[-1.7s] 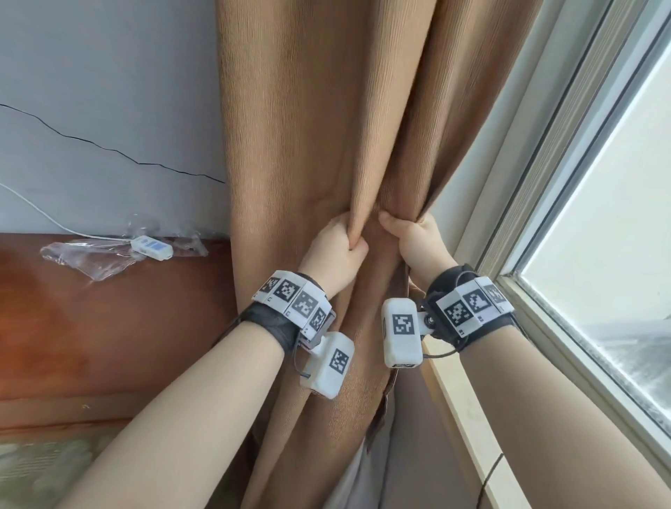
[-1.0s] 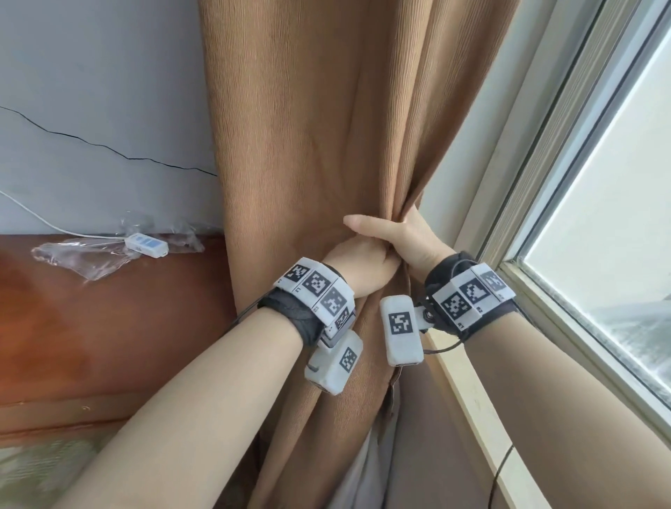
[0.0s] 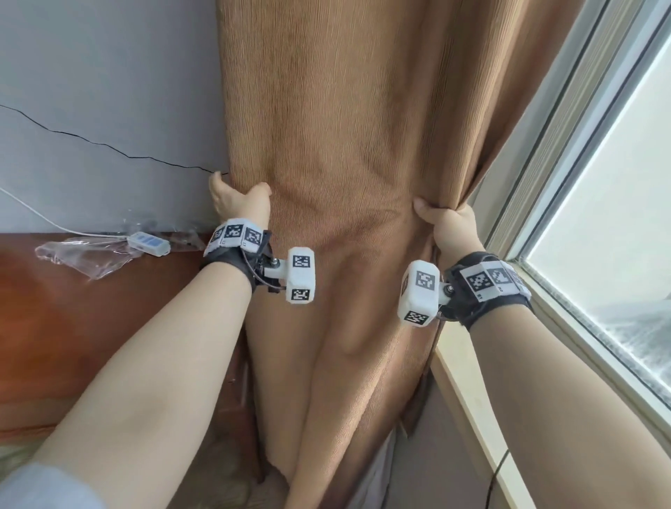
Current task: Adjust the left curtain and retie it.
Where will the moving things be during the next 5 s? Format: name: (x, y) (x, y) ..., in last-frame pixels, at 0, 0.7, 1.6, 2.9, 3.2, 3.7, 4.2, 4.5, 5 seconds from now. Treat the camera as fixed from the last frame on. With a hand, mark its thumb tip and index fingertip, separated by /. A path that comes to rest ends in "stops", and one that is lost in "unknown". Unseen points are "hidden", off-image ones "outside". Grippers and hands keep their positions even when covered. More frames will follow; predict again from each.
brown curtain: (351, 199) (349, 196) (359, 193) (366, 201) (369, 196) (377, 197) (327, 192) (319, 191) (347, 194)
left hand: (266, 190)/(218, 173) (286, 174)/(239, 179) (377, 227)/(359, 225) (338, 202)/(339, 204) (314, 177)/(301, 167) (317, 195)/(320, 198) (223, 183)/(227, 205) (221, 196)/(226, 210) (360, 240)/(353, 244)
right hand: (411, 198)/(422, 191) (415, 188)/(423, 183) (399, 204)/(394, 195) (416, 210)/(430, 194) (415, 209)/(429, 194) (422, 211)/(437, 196) (411, 206)/(426, 200) (396, 215)/(412, 204) (395, 217)/(411, 207)

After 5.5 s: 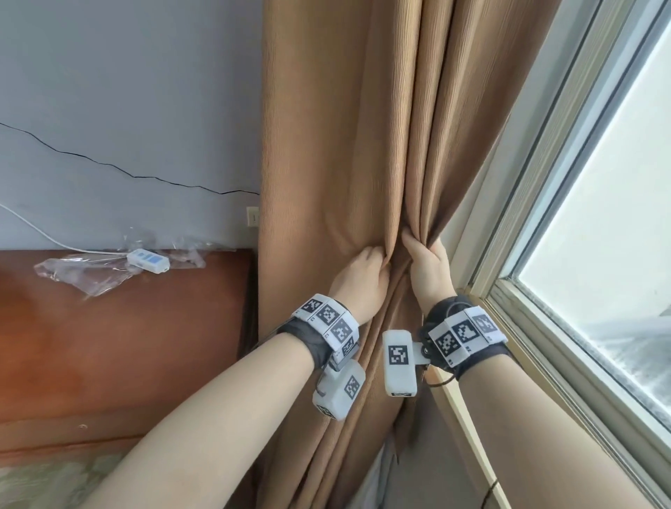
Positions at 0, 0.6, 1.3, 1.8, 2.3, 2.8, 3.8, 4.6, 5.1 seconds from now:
left hand: (386, 261)/(383, 258) (410, 281)/(415, 265) (280, 200)/(256, 193) (290, 196)/(280, 208) (320, 223)/(317, 215) (390, 260)/(384, 262) (425, 290)/(419, 278) (290, 201)/(249, 194) (296, 203)/(276, 205)
right hand: (401, 230)/(404, 217) (396, 233)/(421, 215) (415, 229)/(424, 219) (416, 227)/(427, 218) (412, 224)/(422, 214) (408, 230)/(413, 217) (403, 235)/(421, 222) (411, 230)/(428, 221) (412, 227)/(428, 217)

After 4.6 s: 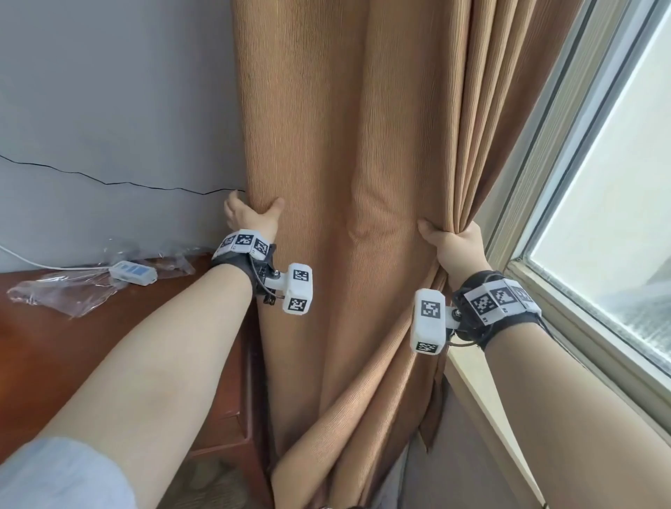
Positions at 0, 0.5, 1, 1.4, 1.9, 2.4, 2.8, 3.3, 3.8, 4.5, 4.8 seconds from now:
brown curtain: (362, 215) (365, 217) (373, 220) (380, 221) (377, 217) (377, 213) (378, 209) (376, 214) (362, 215) stops
left hand: (282, 197)/(235, 193) (289, 199)/(266, 203) (350, 229)/(349, 242) (413, 272)/(405, 276) (425, 277)/(428, 272) (316, 219)/(308, 214) (307, 186)/(281, 175) (293, 200)/(285, 207) (266, 217)/(262, 228) (352, 251)/(343, 265) (404, 251)/(390, 261)
right hand: (419, 218)/(436, 206) (421, 214)/(436, 202) (420, 215)/(434, 200) (411, 226)/(412, 210) (399, 226)/(424, 203) (420, 220)/(436, 210) (422, 219)/(438, 211) (424, 216)/(442, 208) (417, 217)/(433, 204) (402, 218)/(411, 207) (400, 225)/(407, 208)

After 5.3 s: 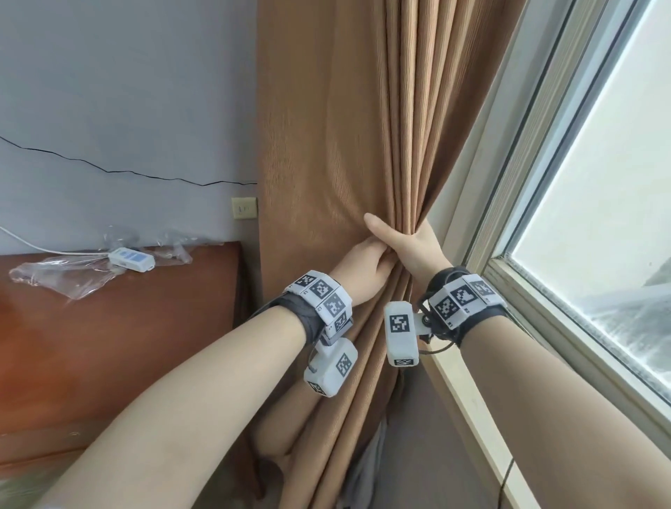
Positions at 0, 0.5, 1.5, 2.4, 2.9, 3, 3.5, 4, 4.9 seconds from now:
brown curtain: (354, 215) (351, 212) (359, 209) (340, 216) (342, 215) (340, 217) (342, 222) (337, 230) (348, 216)
left hand: (391, 251)/(395, 238) (349, 257)/(360, 244) (274, 196)/(264, 193) (273, 219)/(268, 225) (358, 245)/(345, 257) (371, 251)/(355, 263) (380, 266)/(377, 259) (387, 305)/(390, 284) (273, 208)/(255, 196)
right hand: (367, 215)/(386, 204) (398, 213)/(410, 207) (402, 216)/(413, 224) (389, 212)/(402, 204) (384, 215)/(395, 206) (381, 217)/(392, 207) (382, 206)/(387, 203) (383, 229)/(408, 210) (396, 220)/(422, 214)

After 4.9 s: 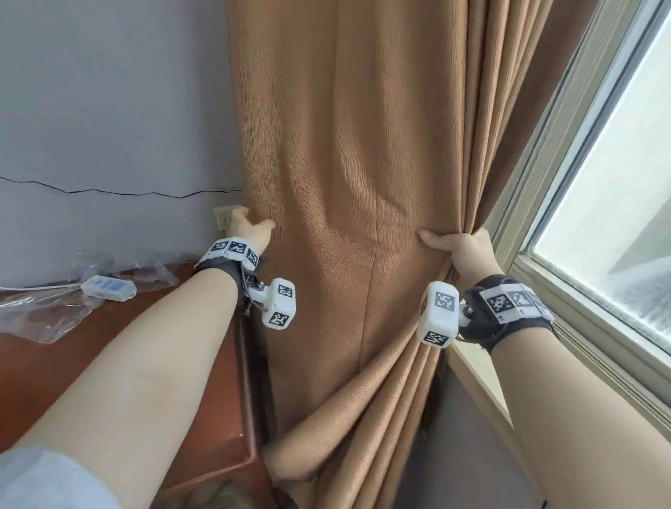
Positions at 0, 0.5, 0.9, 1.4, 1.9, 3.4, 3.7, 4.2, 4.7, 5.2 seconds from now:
brown curtain: (362, 226) (363, 227) (353, 222) (326, 222) (339, 226) (349, 220) (354, 214) (338, 216) (334, 215) (347, 222)
left hand: (271, 222)/(248, 210) (262, 176)/(237, 186) (262, 201)/(257, 216) (300, 234)/(292, 256) (368, 266)/(361, 274) (263, 216)/(256, 209) (244, 201)/(235, 191) (242, 188)/(240, 209) (266, 218)/(250, 245) (359, 255)/(348, 266)
right hand: (423, 229)/(450, 219) (402, 230)/(431, 252) (417, 227)/(443, 214) (373, 225)/(392, 220) (373, 226)/(382, 215) (397, 231)/(423, 226) (400, 226)/(429, 224) (397, 218)/(424, 211) (382, 219)/(405, 214) (374, 230)/(395, 214)

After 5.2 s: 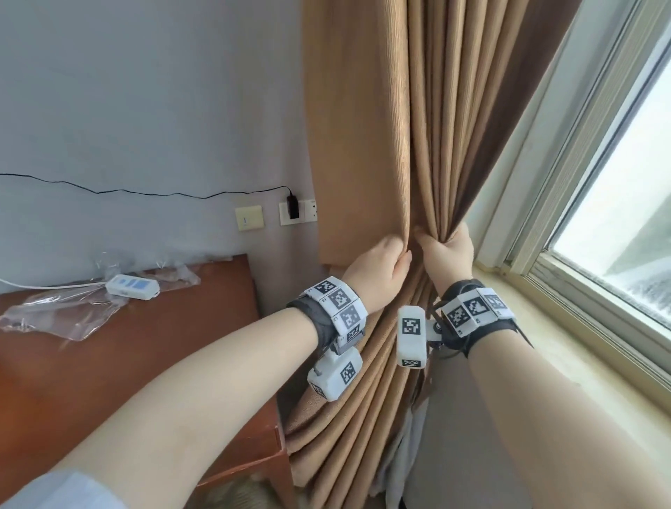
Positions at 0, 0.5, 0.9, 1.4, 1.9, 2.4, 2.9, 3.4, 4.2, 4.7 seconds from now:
brown curtain: (393, 220) (396, 223) (398, 220) (398, 215) (399, 211) (387, 198) (391, 193) (393, 195) (398, 205) (400, 203)
brown fabric tieback strap: (427, 378) (427, 378) (427, 378) (426, 376) (411, 303) (406, 278) (408, 272) (396, 273) (375, 242) (367, 229)
left hand: (408, 251)/(396, 261) (421, 268)/(421, 241) (425, 291)/(405, 280) (441, 303)/(430, 296) (427, 245)/(426, 252) (444, 243)/(400, 216) (433, 231)/(407, 223) (433, 244)/(401, 230) (347, 229)/(333, 227) (325, 211)/(318, 212)
right hand: (419, 227)/(435, 213) (399, 230)/(434, 213) (417, 225)/(435, 215) (409, 229)/(434, 217) (417, 231)/(431, 229) (414, 223)/(424, 219) (412, 216)/(416, 217) (416, 226)/(419, 224) (441, 228)/(450, 214) (449, 227)/(458, 219)

